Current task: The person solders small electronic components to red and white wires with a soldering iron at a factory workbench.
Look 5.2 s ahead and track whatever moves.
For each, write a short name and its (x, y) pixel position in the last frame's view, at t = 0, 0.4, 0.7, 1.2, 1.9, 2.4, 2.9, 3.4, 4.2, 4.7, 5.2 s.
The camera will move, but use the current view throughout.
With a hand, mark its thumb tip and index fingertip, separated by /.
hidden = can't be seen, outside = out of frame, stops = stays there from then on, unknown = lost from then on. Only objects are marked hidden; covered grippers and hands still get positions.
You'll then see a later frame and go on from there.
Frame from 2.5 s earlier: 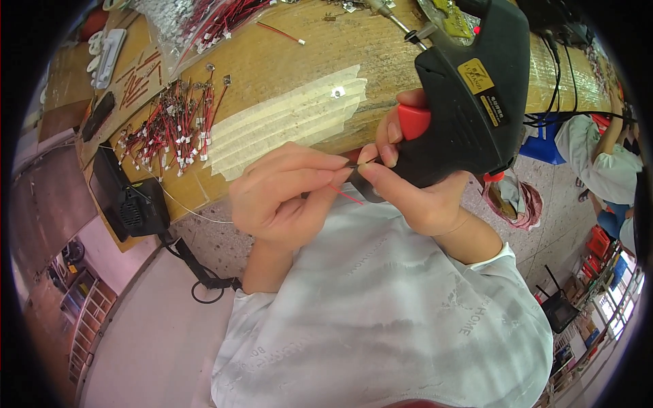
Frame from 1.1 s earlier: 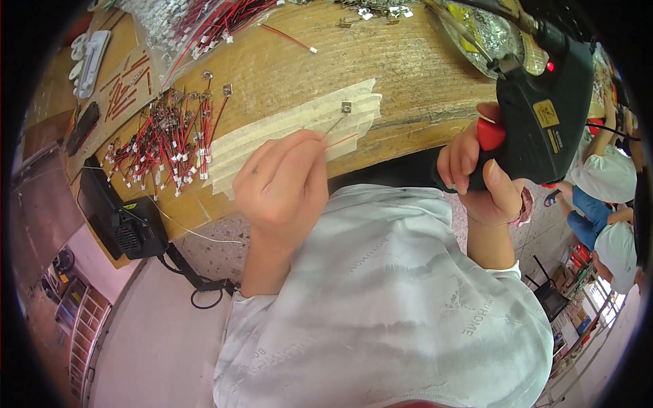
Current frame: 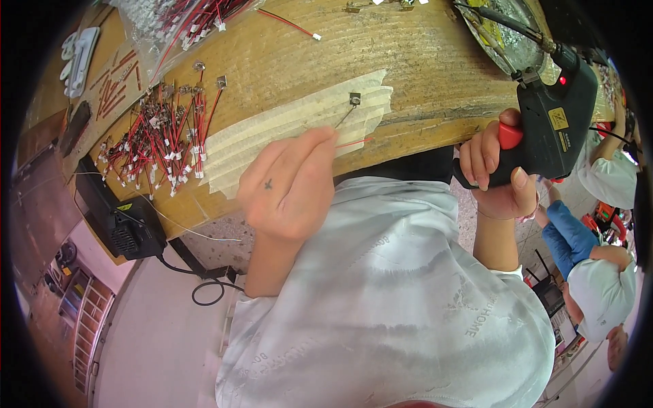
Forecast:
black soldering gun with red trigger: (554, 122) (551, 118) (542, 126) (499, 139) (489, 140) (487, 137) (486, 139) (486, 138) (486, 140) (492, 140) (495, 147)
right hand: (520, 180)/(495, 102) (518, 177)/(490, 101) (512, 201)/(481, 111) (470, 194)/(464, 161) (456, 183)/(460, 167) (455, 184)/(457, 164) (454, 184)/(455, 159) (454, 185)/(454, 159) (454, 185)/(456, 163) (455, 188)/(458, 169) (454, 185)/(458, 167)

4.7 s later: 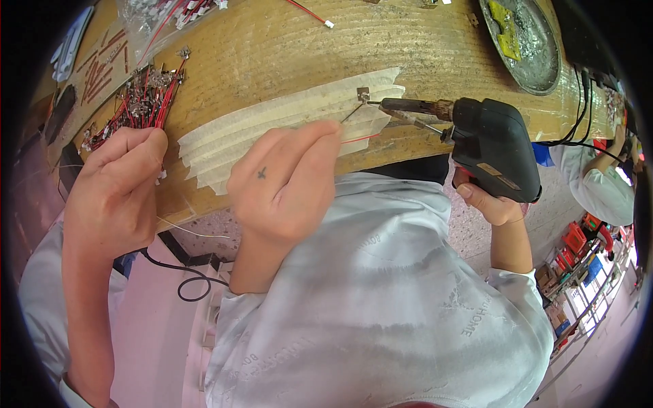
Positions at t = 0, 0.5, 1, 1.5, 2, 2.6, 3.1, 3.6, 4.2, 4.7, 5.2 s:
black soldering gun with red trigger: (494, 148) (497, 156) (492, 154) (489, 154) (489, 155) (487, 157) (486, 154) (500, 132) (597, 109) (596, 98) (600, 101)
red and black wire with white plug: (344, 129) (344, 128) (344, 129) (344, 129) (344, 129) (343, 131) (343, 129) (336, 115) (348, 99) hidden hidden
left hand: (323, 132)/(328, 130) (317, 139)/(328, 127) (318, 140)/(326, 127) (319, 140)/(328, 127) (318, 139)/(328, 128) (320, 139)/(323, 132) (318, 140)/(326, 129) (315, 131)/(328, 124) (336, 113)/(332, 112) (173, 135)/(167, 141) (239, 87)/(233, 78)
right hand: (452, 192)/(457, 173) (452, 190)/(458, 172) (452, 188)/(455, 168) (451, 187)/(453, 168) (450, 190)/(451, 166) (451, 186)/(455, 172) (450, 189)/(456, 177) (457, 185)/(459, 172) (575, 114)/(573, 81) (582, 105)/(576, 72) (585, 111)/(578, 77)

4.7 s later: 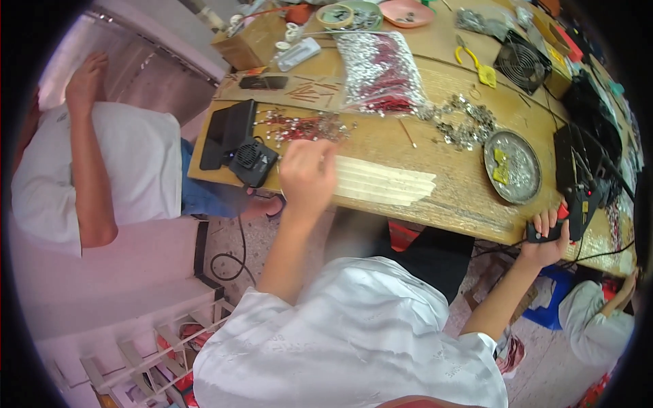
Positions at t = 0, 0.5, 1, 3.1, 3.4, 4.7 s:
black soldering gun with red trigger: (578, 212) (578, 211) (577, 208) (526, 211) (525, 213) (502, 210)
red and black wire with white plug: (407, 133) (407, 133) hidden (447, 224) (444, 228) (423, 239)
left hand: (331, 152)/(331, 150) (370, 155)/(372, 148) (425, 151)/(430, 145) (435, 236)/(425, 236) (437, 244)/(432, 240) (419, 241)/(425, 238)
right hand: (565, 223)/(562, 198) (565, 225)/(561, 200) (564, 223)/(559, 198) (464, 224)/(498, 196) (456, 227)/(492, 197) (424, 239)/(465, 199)

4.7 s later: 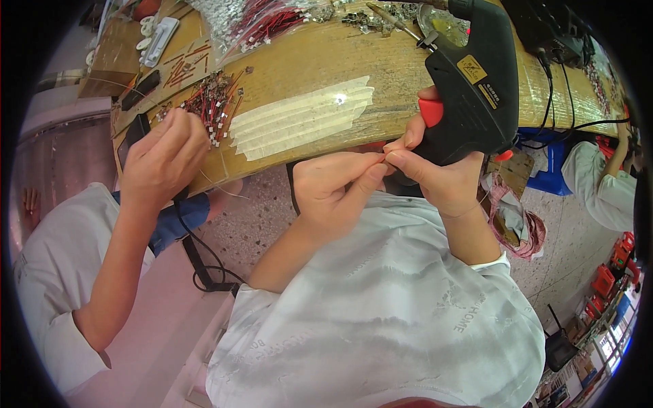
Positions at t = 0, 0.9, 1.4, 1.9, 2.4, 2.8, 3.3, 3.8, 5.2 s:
black soldering gun with red trigger: (473, 87) (438, 68) (485, 71) (485, 69) (470, 138) (455, 142) (454, 138) (452, 141) (447, 141)
red and black wire with white plug: (385, 158) (338, 162) (324, 120) stops
left hand: (380, 165)/(386, 157) (331, 137)/(318, 147) (314, 126)/(312, 126) (315, 127)/(313, 128) (315, 128)/(314, 127) stops
right hand: (385, 158)/(416, 88) (369, 137)/(392, 81) (424, 119)/(436, 73) (432, 119)/(438, 74) (435, 193)/(434, 154) (426, 182)/(427, 162) (428, 175)/(428, 163) (430, 178)/(433, 168) (428, 176)/(427, 158)

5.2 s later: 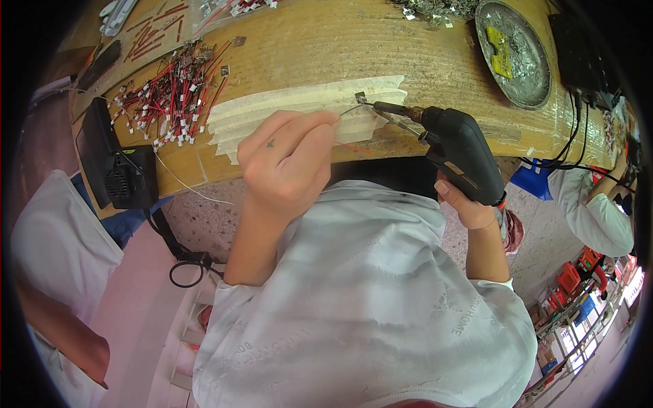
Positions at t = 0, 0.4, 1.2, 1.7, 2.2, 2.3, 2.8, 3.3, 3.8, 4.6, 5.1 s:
black soldering gun with red trigger: (462, 154) (463, 154) (500, 186) (450, 200) (450, 201) (450, 200) (450, 199) (450, 199) (445, 196) (446, 194) (466, 170)
left hand: (319, 131)/(329, 124) (319, 131)/(327, 125) (318, 132)/(325, 126) (326, 125)/(323, 132) (323, 139)/(324, 127) (322, 140)/(323, 128) (324, 141)/(323, 130) (328, 128)/(321, 136) (322, 142)/(323, 130) (323, 135)/(324, 132) (322, 122)/(327, 124)
right hand: (434, 186)/(437, 168) (433, 187)/(438, 168) (450, 203)/(455, 183) (454, 192)/(459, 169) (455, 192)/(461, 168) (454, 191)/(461, 168) (453, 189)/(460, 168) (453, 187)/(460, 168) (452, 187)/(458, 167) (453, 188)/(459, 169) (458, 187)/(461, 154)

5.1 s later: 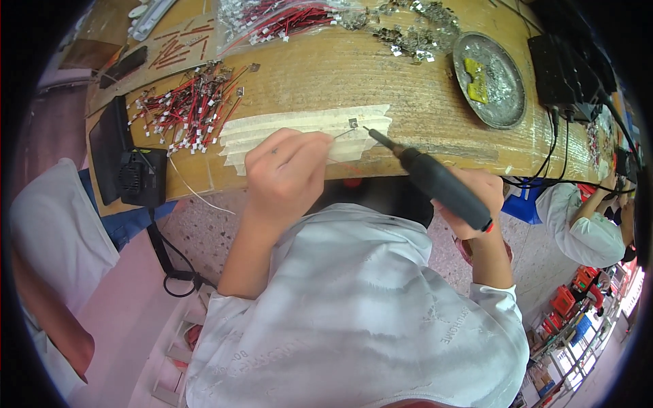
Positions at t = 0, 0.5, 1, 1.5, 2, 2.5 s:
black soldering gun with red trigger: (446, 189) (585, 153) (568, 134) stops
red and black wire with white plug: (335, 140) (249, 138) (228, 119) (228, 118) (231, 114) (232, 114)
small square metal contact: (353, 123) (294, 107) (236, 97) (239, 93) stops
left hand: (319, 145)/(323, 146) (261, 128)/(257, 130) (234, 123)/(223, 114) (231, 122)/(221, 115) (228, 125)/(225, 132) (232, 120)/(227, 121)
right hand: (439, 205)/(441, 174) (557, 155)/(558, 126) (545, 144)/(545, 117) stops

